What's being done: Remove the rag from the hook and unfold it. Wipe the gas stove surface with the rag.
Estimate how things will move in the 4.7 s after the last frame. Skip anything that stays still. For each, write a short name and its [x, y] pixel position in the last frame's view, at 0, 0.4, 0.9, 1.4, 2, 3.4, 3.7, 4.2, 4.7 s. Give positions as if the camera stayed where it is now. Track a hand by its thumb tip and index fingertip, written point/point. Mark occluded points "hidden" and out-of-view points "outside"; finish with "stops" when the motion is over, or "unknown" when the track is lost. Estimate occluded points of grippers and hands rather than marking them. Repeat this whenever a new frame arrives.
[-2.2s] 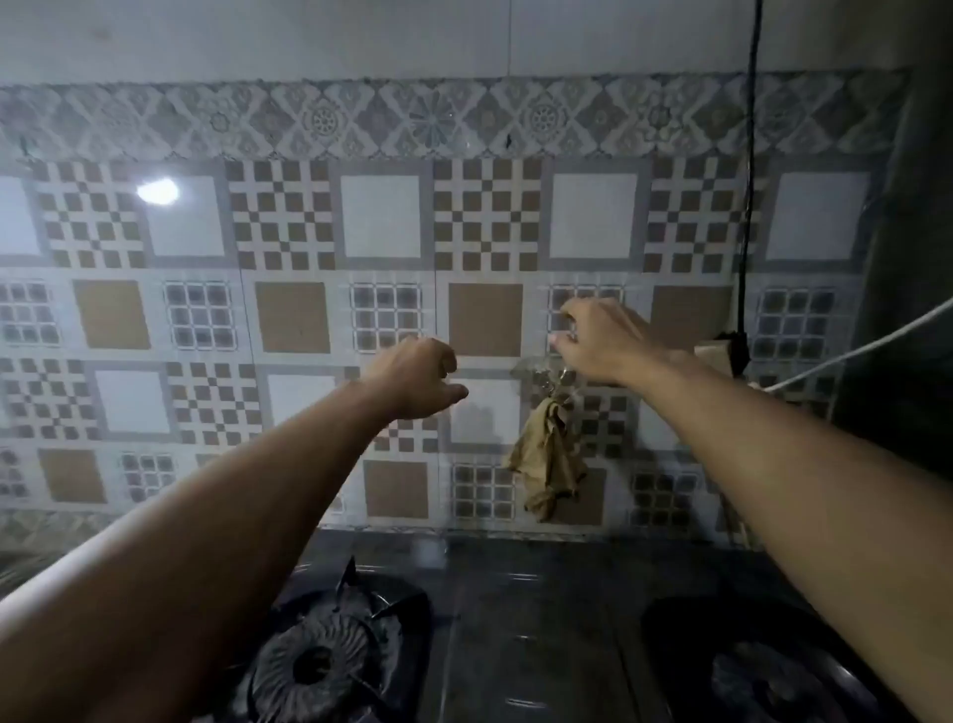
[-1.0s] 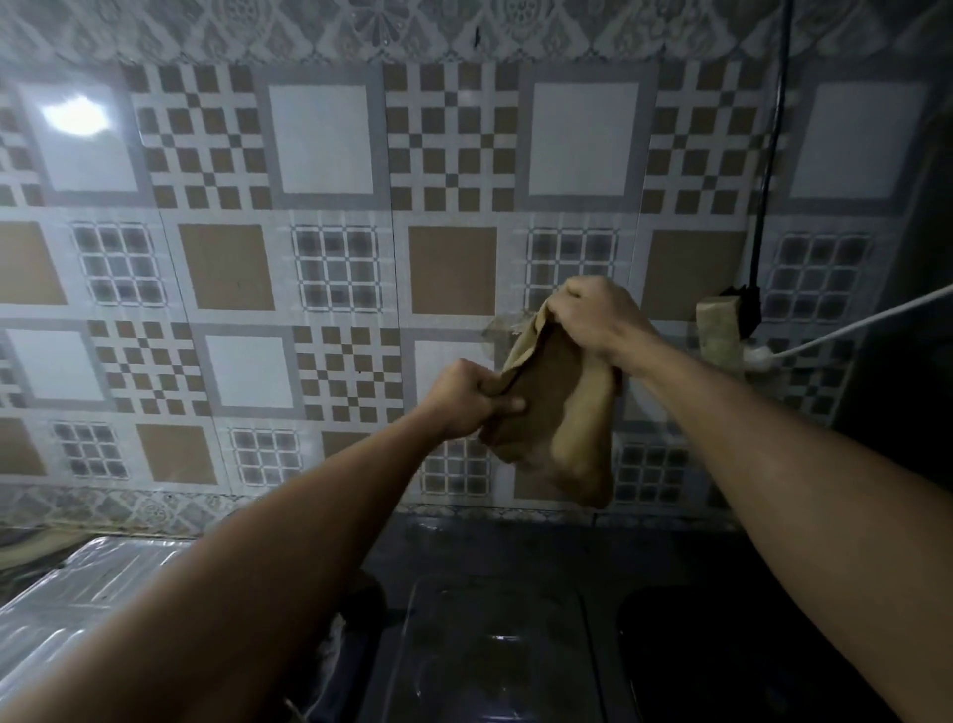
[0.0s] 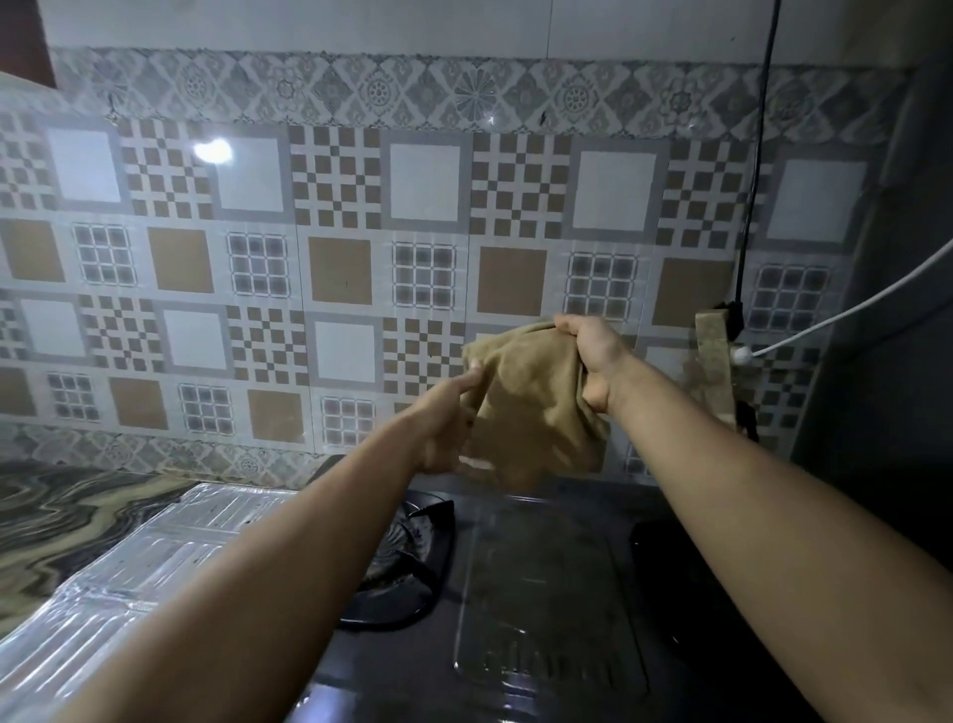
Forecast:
tan cloth rag: [529, 402] [517, 417] [501, 383] [511, 385] [502, 440] [499, 487] [428, 481] [376, 472] [338, 481]
left hand: [483, 366]/[512, 421] [468, 355]/[445, 363] [437, 332]/[442, 322] [442, 336]/[440, 335] [510, 376]/[492, 381] [357, 475]/[327, 456] [348, 482]/[327, 463] [309, 472]/[270, 444] [309, 470]/[256, 449]
right hand: [552, 321]/[530, 343] [568, 361]/[573, 363] [555, 357]/[557, 337] [557, 328]/[563, 334] [542, 353]/[504, 387] [484, 483]/[488, 457] [410, 481]/[412, 456] [355, 481]/[349, 450] [308, 496]/[301, 499]

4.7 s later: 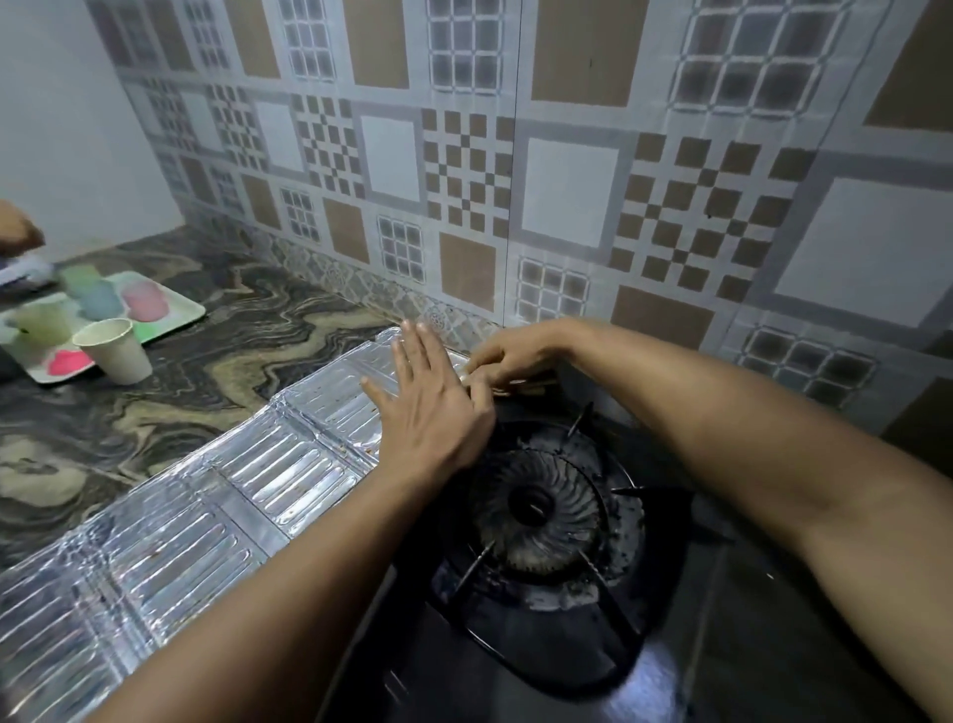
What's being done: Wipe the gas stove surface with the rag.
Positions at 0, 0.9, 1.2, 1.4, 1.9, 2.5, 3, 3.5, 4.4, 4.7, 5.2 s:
tan cloth rag: [518, 382] [633, 420] [758, 490] [756, 510] [751, 655] [766, 678] outside outside [298, 555] [307, 565] [385, 478]
left hand: [480, 368]/[420, 320] [493, 378]/[441, 340] [491, 382]/[442, 356] [505, 384]/[461, 348] [658, 473]/[629, 424] [659, 464]/[635, 447] [505, 461]/[501, 454] [296, 468]/[315, 498] [204, 542]/[269, 556] [212, 533]/[275, 548] [289, 537]/[313, 544]
right hand: [478, 393]/[472, 389] [598, 410]/[588, 362] [718, 532]/[707, 441] [714, 537]/[704, 443] [728, 709]/[705, 582] [703, 703]/[690, 564] outside/[624, 688] outside/[381, 658] [228, 564]/[299, 500] [240, 556]/[272, 551] [357, 493]/[369, 480]

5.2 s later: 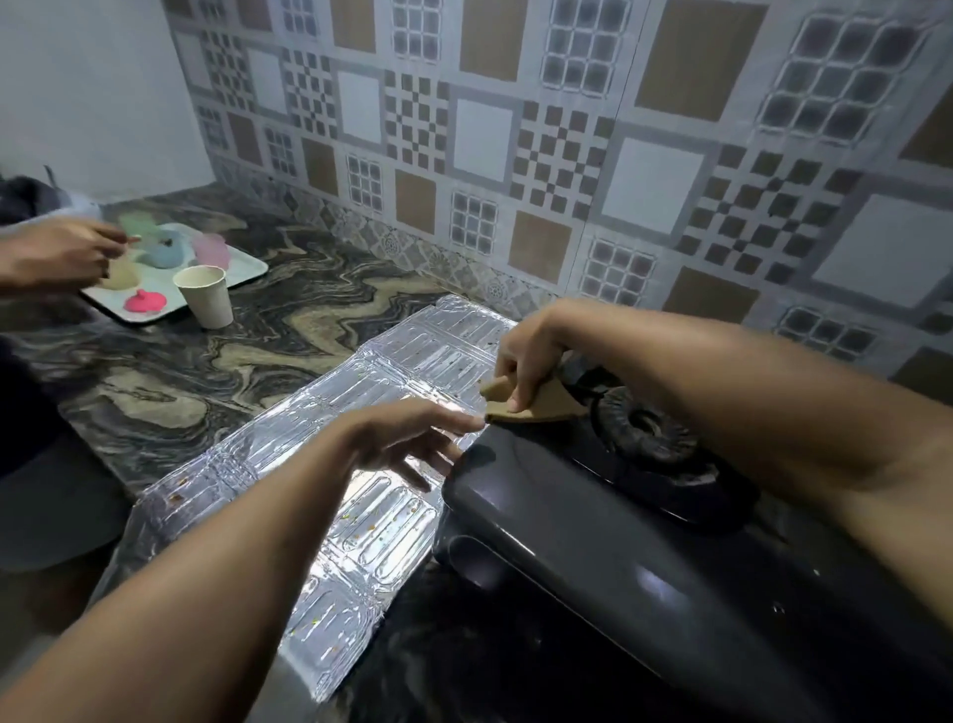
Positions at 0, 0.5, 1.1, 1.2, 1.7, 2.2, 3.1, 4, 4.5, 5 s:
tan cloth rag: [533, 400] [568, 360] [600, 331] [624, 336] [720, 377] [856, 434] outside outside outside outside
left hand: [486, 432]/[477, 448] [522, 419]/[503, 430] [578, 313]/[544, 323] [600, 317]/[560, 316] [620, 338]/[589, 310] [782, 401]/[743, 361] [846, 428]/[782, 379] outside outside outside
right hand: [513, 410]/[517, 402] [553, 369]/[545, 360] [591, 345]/[588, 325] [616, 345]/[625, 331] [714, 384]/[727, 373] [848, 441]/[854, 417] outside outside outside outside

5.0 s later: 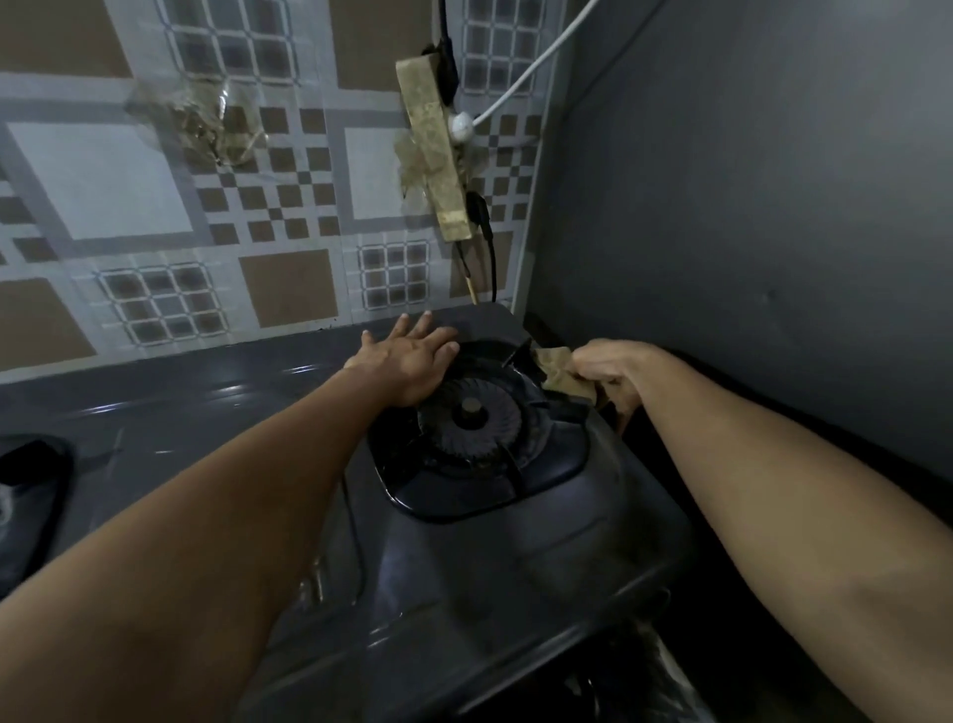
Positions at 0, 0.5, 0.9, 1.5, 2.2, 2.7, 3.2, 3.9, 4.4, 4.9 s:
tan cloth rag: [569, 374] [621, 440] [590, 511] [596, 554] [665, 528] [622, 520] [405, 596] [321, 387] [217, 520] [199, 470]
left hand: [452, 343]/[454, 326] [498, 386]/[478, 345] [490, 395]/[470, 366] [485, 392]/[461, 369] [486, 391]/[464, 367] [474, 394]/[455, 368] [210, 399]/[189, 366] [48, 446]/[39, 420] [28, 447]/[40, 424] [15, 448]/[36, 426]
right hand: [560, 383]/[562, 396] [609, 451]/[622, 457] [562, 555]/[564, 475] [543, 605]/[563, 512] [639, 523]/[671, 484] [541, 537]/[583, 484] outside/[328, 551] [233, 408]/[280, 360] [100, 591]/[115, 501] [76, 521]/[107, 440]

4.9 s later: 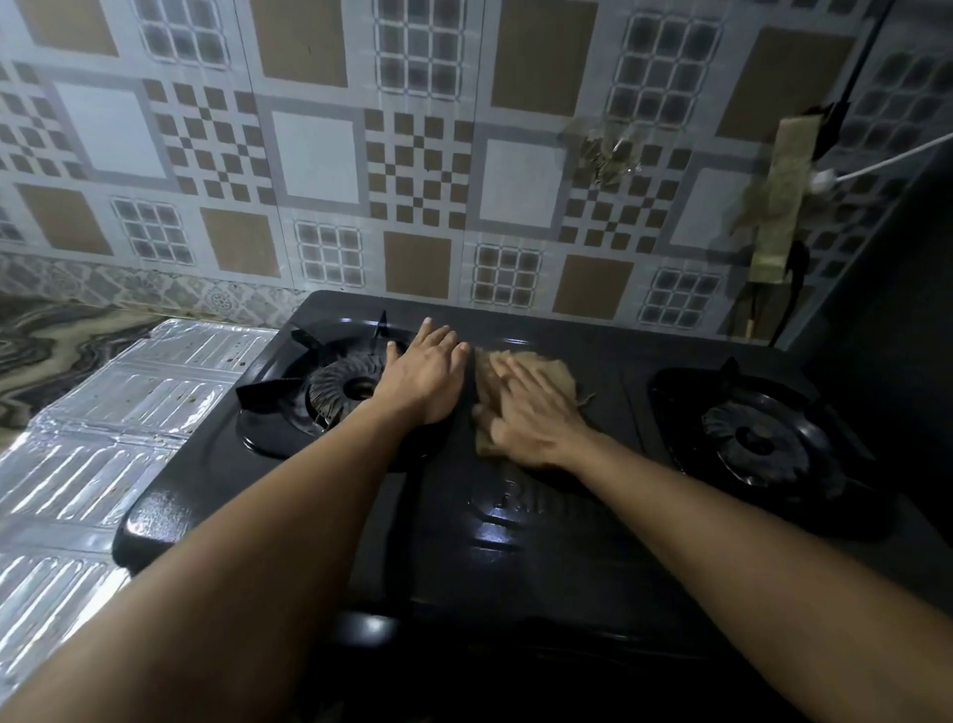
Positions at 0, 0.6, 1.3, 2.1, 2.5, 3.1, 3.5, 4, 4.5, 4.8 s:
tan cloth rag: [524, 400] [590, 423] [562, 407] [543, 507] [622, 540] [890, 621] [816, 646] [932, 650] [637, 604] [516, 573]
left hand: [462, 343]/[457, 334] [462, 343]/[455, 333] [464, 343]/[456, 333] [462, 344]/[458, 339] [482, 349]/[463, 339] [591, 415]/[572, 407] [682, 473]/[654, 470] [668, 499]/[650, 470] [461, 491]/[450, 468] [214, 497]/[178, 487]
right hand: [475, 401]/[488, 357] [680, 330]/[673, 336] [547, 405]/[538, 366] [500, 510]/[496, 450] [552, 523]/[570, 464] [847, 606]/[824, 546] [773, 649]/[729, 557] [871, 638]/[833, 561] [570, 624]/[545, 540] [445, 604]/[423, 522]

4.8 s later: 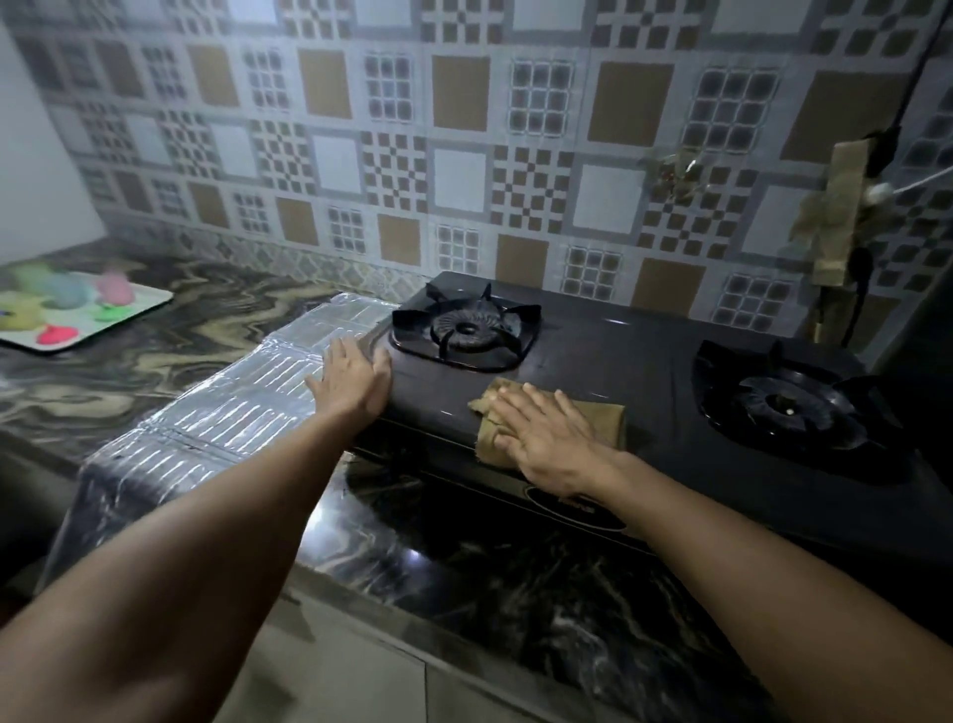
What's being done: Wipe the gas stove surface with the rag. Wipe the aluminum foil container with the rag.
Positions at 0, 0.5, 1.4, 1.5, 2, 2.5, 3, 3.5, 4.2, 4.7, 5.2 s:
tan cloth rag: [546, 428] [416, 383] [366, 374] [376, 386] [407, 438] [389, 440] [296, 471] [251, 461] [191, 498] [227, 489] [136, 595]
ribbed aluminum foil container: [223, 417] [223, 417] [223, 417] [223, 417] [223, 417] [223, 417] [223, 417] [245, 446] stops
left hand: [380, 347]/[359, 348] [284, 347]/[294, 358] [263, 367]/[280, 379] [252, 365]/[273, 377] [309, 394]/[332, 409] [342, 404]/[350, 408] [236, 443]/[229, 448] [100, 631]/[107, 633] [18, 603]/[89, 576] [1, 594]/[85, 566] [5, 594]/[85, 563]
right hand: [497, 434]/[492, 393] [372, 396]/[368, 359] [350, 402]/[316, 402] [361, 412]/[337, 420] [389, 390]/[396, 403] [390, 367]/[378, 386] [293, 450]/[282, 445] [219, 465]/[241, 434] [193, 502]/[189, 497] [228, 462]/[212, 459] [168, 582]/[131, 607]

